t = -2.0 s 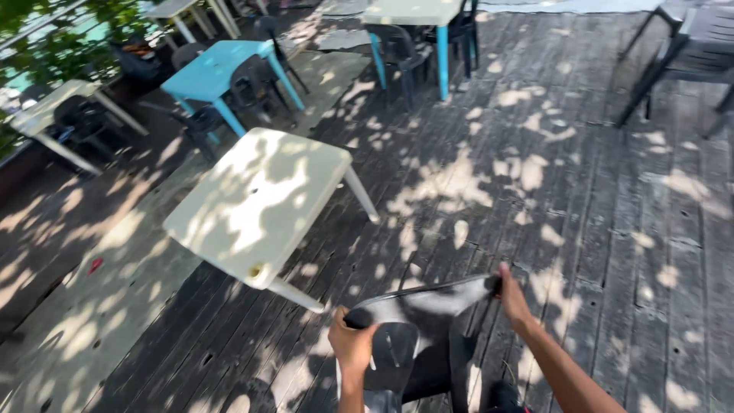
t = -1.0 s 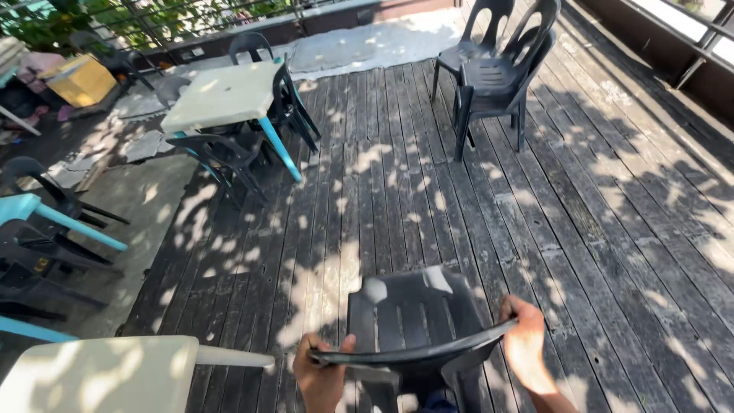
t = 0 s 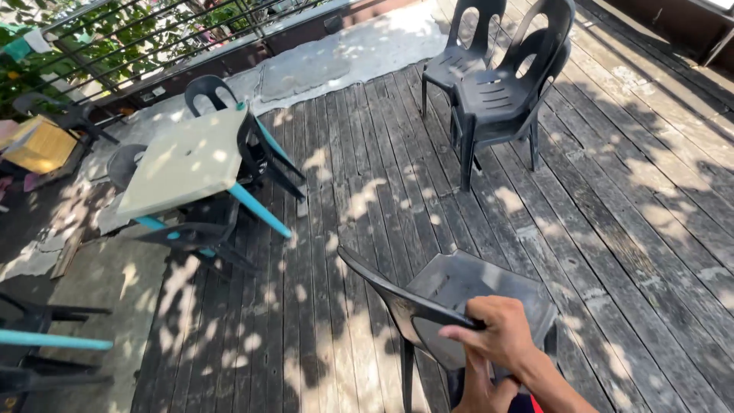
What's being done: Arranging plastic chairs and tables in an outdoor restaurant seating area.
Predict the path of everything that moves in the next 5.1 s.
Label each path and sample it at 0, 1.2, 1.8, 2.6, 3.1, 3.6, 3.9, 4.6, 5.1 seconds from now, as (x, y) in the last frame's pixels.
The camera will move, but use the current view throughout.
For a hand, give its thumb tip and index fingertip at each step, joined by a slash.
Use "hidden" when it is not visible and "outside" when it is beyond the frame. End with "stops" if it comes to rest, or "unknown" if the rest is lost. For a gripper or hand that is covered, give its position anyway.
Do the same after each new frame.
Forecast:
black plastic chair: (464, 310) (380, 119) (400, 41) (473, 3) (507, 10) (533, 55) (533, 55) (533, 55) hidden
left hand: (515, 350)/(483, 308) (304, 79)/(321, 90) outside/(336, 9) outside outside outside (540, 9)/(545, 12) (420, 67)/(422, 68) (372, 96)/(375, 99)
right hand: (446, 331)/(484, 322) (469, 80)/(454, 102) (461, 9)/(452, 30) (506, 20)/(512, 48) (540, 16)/(543, 46) (603, 63)/(604, 77) (577, 65)/(589, 70) (475, 32)/(480, 35) (396, 62)/(395, 66)

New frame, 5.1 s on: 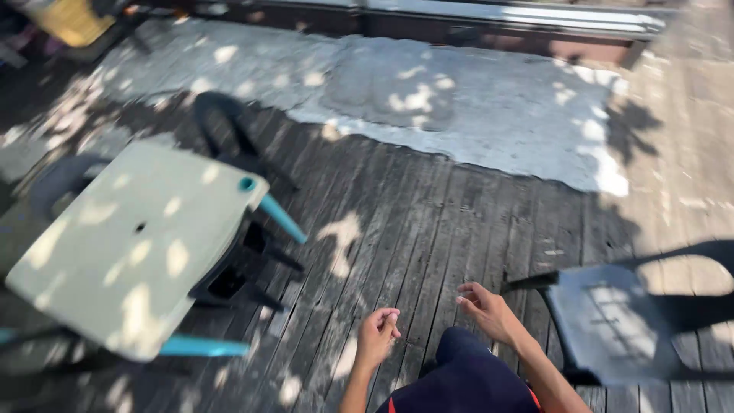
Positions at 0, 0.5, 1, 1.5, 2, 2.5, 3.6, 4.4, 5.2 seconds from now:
left hand: (394, 313)/(398, 313) outside outside outside outside outside outside outside outside
right hand: (461, 298)/(461, 289) (345, 355)/(341, 344) outside outside outside outside outside outside outside

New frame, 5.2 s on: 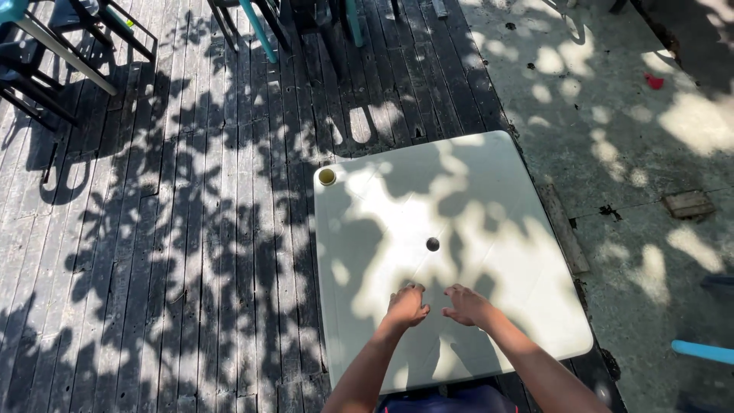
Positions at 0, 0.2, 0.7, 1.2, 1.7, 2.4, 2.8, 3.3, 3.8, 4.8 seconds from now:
cream square plastic table: (439, 252) (439, 252) (430, 238) (430, 239) (425, 245) (348, 288) (266, 378) outside outside outside
left hand: (428, 306)/(422, 291) (426, 309)/(421, 294) (426, 304)/(421, 262) (422, 289)/(420, 271) (425, 308)/(416, 280) (366, 315)/(353, 303) (307, 372)/(288, 364) outside outside outside
right hand: (443, 312)/(449, 291) (445, 307)/(453, 283) (440, 286)/(431, 264) (439, 295)/(428, 269) (443, 304)/(424, 271) (368, 298)/(373, 294) (300, 355)/(294, 345) outside outside outside

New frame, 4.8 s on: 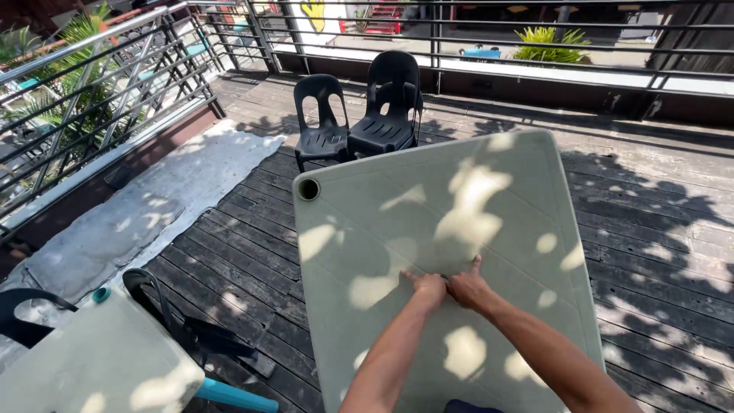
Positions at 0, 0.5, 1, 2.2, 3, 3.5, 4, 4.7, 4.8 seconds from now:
cream square plastic table: (444, 275) (350, 246) (303, 216) (282, 197) (288, 180) (294, 180) (292, 179) (287, 175) (287, 175)
left hand: (437, 291)/(440, 291) (350, 271)/(358, 265) (308, 247)/(315, 243) (303, 237)/(309, 235) (308, 250)/(311, 244) unknown
right hand: (458, 290)/(456, 290) (369, 260)/(361, 259) (325, 236)/(325, 237) (322, 232)/(321, 233) (355, 235)/(340, 228) (348, 236)/(337, 232) (348, 238)/(334, 234) (344, 228)/(326, 222) (338, 231)/(320, 226)

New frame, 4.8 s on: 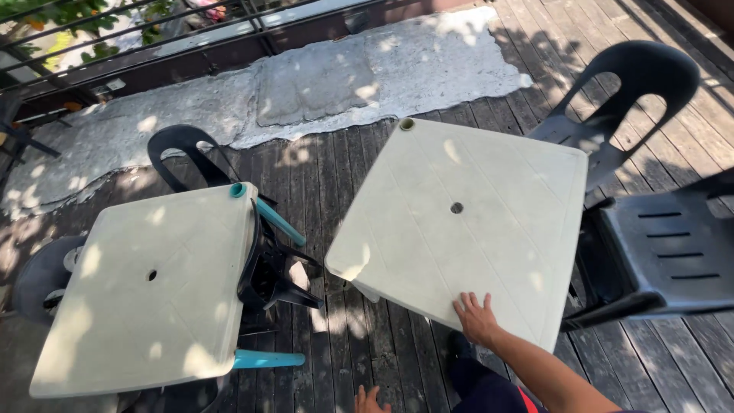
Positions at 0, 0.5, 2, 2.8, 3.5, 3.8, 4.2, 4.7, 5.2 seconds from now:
left hand: (391, 393)/(379, 378) (369, 368)/(360, 348) outside outside unknown
right hand: (468, 326)/(454, 298) (414, 361)/(404, 323) outside outside unknown

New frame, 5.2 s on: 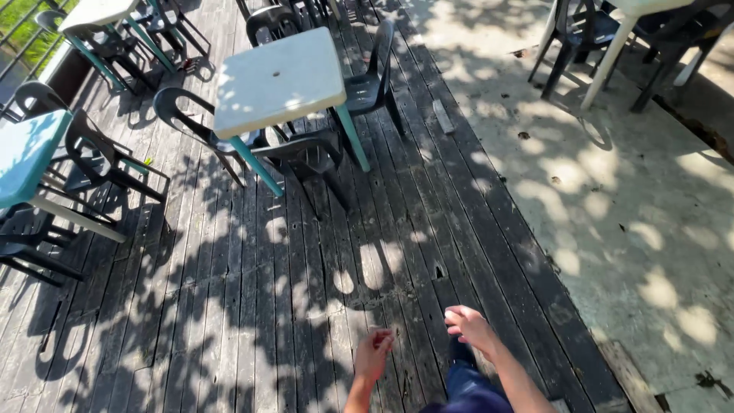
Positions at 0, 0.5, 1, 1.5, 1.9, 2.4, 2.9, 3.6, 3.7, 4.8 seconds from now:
black plastic chair: (306, 158) (306, 158) (306, 158) (306, 158) (306, 158) (297, 147) (288, 142) (267, 158) (273, 154) (299, 262)
left hand: (390, 332)/(392, 329) (405, 278)/(405, 275) (374, 235)/(374, 233) (334, 188)/(334, 188) (328, 183)/(327, 183) (311, 170)/(311, 172) (304, 173)/(302, 177) (269, 169)/(251, 179) (271, 177)/(253, 189) (355, 311)/(361, 337)
right hand: (448, 310)/(445, 307) (450, 247)/(446, 248) (418, 215)/(417, 218) (364, 173)/(365, 177) (339, 171)/(339, 173) (314, 178)/(317, 186) (273, 165)/(291, 176) (262, 162)/(259, 191) (257, 170)/(251, 197) (213, 320)/(237, 348)

